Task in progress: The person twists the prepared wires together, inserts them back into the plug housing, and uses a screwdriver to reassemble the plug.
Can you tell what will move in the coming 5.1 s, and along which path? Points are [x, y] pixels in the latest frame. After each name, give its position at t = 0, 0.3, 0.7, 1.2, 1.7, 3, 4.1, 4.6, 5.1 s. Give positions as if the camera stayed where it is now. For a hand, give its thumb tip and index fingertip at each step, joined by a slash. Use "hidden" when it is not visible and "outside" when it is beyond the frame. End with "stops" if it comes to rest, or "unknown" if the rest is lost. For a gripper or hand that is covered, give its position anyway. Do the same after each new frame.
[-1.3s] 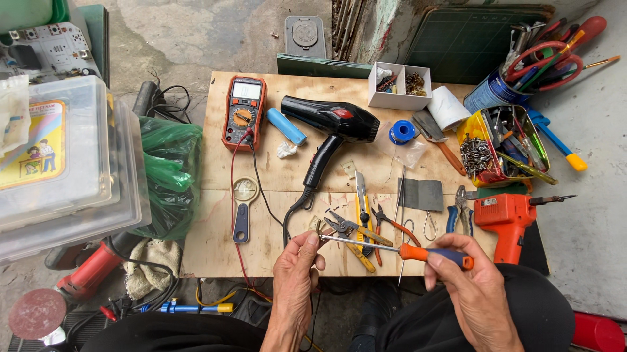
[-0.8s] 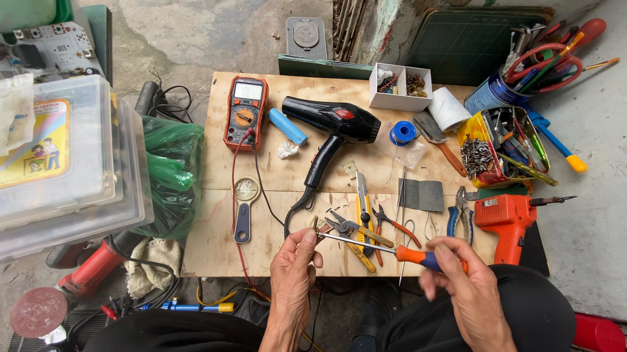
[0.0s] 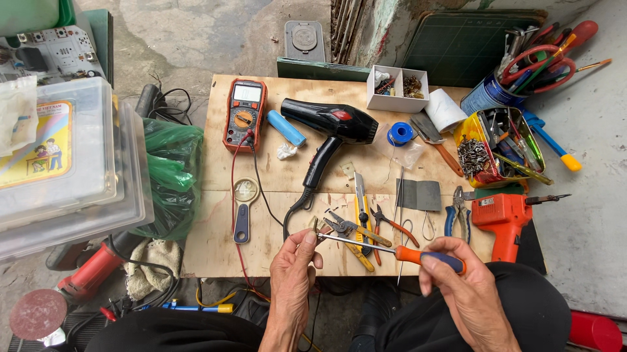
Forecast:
orange and blue screwdriver: [403, 253] [400, 255] [400, 258] [394, 268] [391, 277] [365, 277] [374, 286] [400, 225] [394, 171]
black hair dryer power cord with plug prongs: [286, 235] [286, 234] [286, 233] [287, 230] [288, 236] [288, 237] [287, 249] [287, 242] [332, 251]
left hand: [312, 234]/[316, 234] [311, 235]/[314, 233] [310, 234]/[315, 233] [307, 233]/[312, 233] [307, 233]/[324, 233] [305, 232]/[323, 236] [316, 241]/[330, 237] [332, 211]/[332, 204] [337, 192]/[334, 174]
right hand: [428, 257]/[428, 246] [424, 261]/[422, 249] [422, 264]/[422, 256] [406, 276]/[401, 268] [394, 291]/[389, 263] [373, 297]/[360, 265] [371, 292]/[363, 281] [400, 228]/[392, 220] [399, 177]/[396, 166]

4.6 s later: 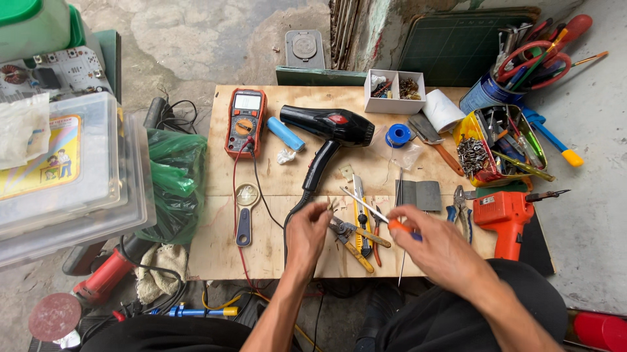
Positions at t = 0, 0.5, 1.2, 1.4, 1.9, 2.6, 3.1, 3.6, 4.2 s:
orange and blue screwdriver: [393, 225] [388, 172] [387, 182] [391, 183] [393, 193] [375, 214] [384, 194] [362, 176] [357, 177]
black hair dryer power cord with plug prongs: [286, 244] [332, 253] [323, 251] [323, 251] [319, 251] [332, 245] [333, 243] stops
left hand: [329, 213]/[330, 206] [335, 195]/[332, 177] [324, 195]/[327, 198] [327, 198]/[330, 198] [334, 207]/[330, 209] [332, 184]/[336, 180] [323, 200]/[326, 202] [324, 203]/[326, 204] [322, 197]/[318, 197]
right hand: [392, 227]/[386, 220] [393, 177]/[390, 167] [396, 186]/[392, 183] [399, 187]/[395, 183] [402, 199]/[395, 194] [386, 216]/[370, 213] [391, 199]/[386, 194] [364, 175]/[367, 165] [358, 175]/[361, 166]

